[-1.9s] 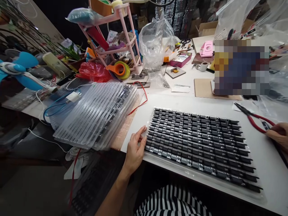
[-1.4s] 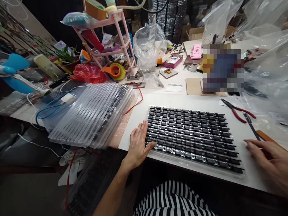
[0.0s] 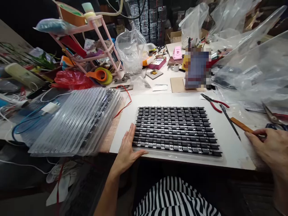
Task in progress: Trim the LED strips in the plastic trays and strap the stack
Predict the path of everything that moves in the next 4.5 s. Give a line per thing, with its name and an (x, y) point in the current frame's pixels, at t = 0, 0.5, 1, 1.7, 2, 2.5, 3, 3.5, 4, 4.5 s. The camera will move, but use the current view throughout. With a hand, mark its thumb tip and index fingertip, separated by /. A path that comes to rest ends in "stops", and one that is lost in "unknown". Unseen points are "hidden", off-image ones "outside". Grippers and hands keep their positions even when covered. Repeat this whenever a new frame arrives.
orange-handled knife: (244, 127) hidden hidden (146, 101) (146, 102) (145, 101) (248, 115) (255, 136) (254, 137) (252, 137)
left hand: (147, 149)/(135, 125) (127, 110)/(131, 107) (138, 118)/(140, 113) (142, 120)/(142, 115) (142, 120)/(142, 115) (142, 120)/(142, 115) (143, 119)/(142, 112) (155, 151)/(147, 129) (171, 151)/(166, 132) (182, 162)/(183, 140)

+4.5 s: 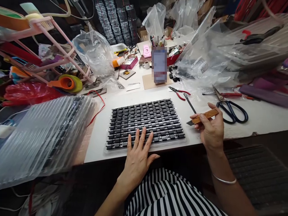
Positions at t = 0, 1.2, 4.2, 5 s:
orange-handled knife: (203, 117) (201, 118) (192, 102) (198, 101)
clear ribbed tray lid with green sticker: (41, 135) (41, 135) hidden (148, 125)
left hand: (156, 152)/(153, 133) (151, 149)/(149, 134) unknown
right hand: (201, 114)/(208, 105) (200, 115)/(208, 104) (197, 109)/(188, 99) (176, 115)/(171, 110)

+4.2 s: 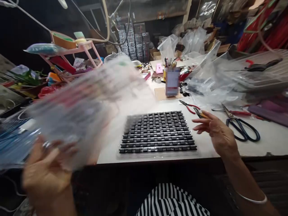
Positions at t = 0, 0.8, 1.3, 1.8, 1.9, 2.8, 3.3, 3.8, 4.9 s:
plastic tray of black LED strips: (157, 132) (158, 135) (182, 161) (240, 198) (253, 206) (280, 212) hidden hidden hidden
clear ribbed tray lid with green sticker: hidden (158, 133) (186, 162) (246, 199) (257, 206) (279, 210) hidden hidden hidden
plastic tray of black LED strips: hidden (84, 121) (84, 121) (84, 121) (84, 121) (84, 121) (84, 121) (81, 125) (79, 146)
right hand: (211, 122)/(202, 112) (188, 126)/(183, 121) (234, 182)/(234, 166) outside/(279, 196) outside outside unknown

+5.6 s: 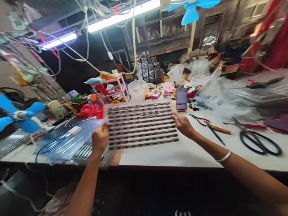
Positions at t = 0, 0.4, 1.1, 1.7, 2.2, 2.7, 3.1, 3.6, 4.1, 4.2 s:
plastic tray of black LED strips: (141, 125) (167, 142) (170, 143) (169, 140) stops
clear ribbed tray lid: (141, 124) (169, 139) (171, 140) (169, 139) (169, 139) (169, 139) (169, 139) (168, 141) stops
left hand: (105, 124)/(108, 128) (141, 133)/(138, 131) (157, 135)/(154, 127) (157, 135)/(155, 127) (158, 135)/(155, 127) (149, 136)/(148, 129) (139, 141)/(138, 136) stops
right hand: (172, 116)/(170, 116) (194, 133)/(195, 133) (177, 129)/(176, 124) (179, 126)/(178, 128) (183, 127)/(180, 125) (188, 135)/(187, 127) (196, 137)/(197, 131) (182, 131)/(181, 133) (191, 131)/(190, 126) (193, 132)/(193, 128)

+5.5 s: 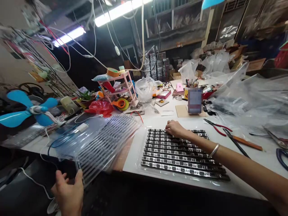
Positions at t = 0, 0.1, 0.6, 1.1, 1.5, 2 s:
left hand: (81, 166)/(62, 164) (77, 166)/(60, 163) (138, 147)/(139, 142) (142, 148)/(140, 141) (144, 150)/(143, 143) (164, 130)/(165, 131)
right hand: (165, 129)/(166, 131) (164, 129)/(166, 132) (171, 124)/(169, 124) (232, 157)/(227, 151) (229, 159)/(223, 152) (222, 152)/(219, 147)

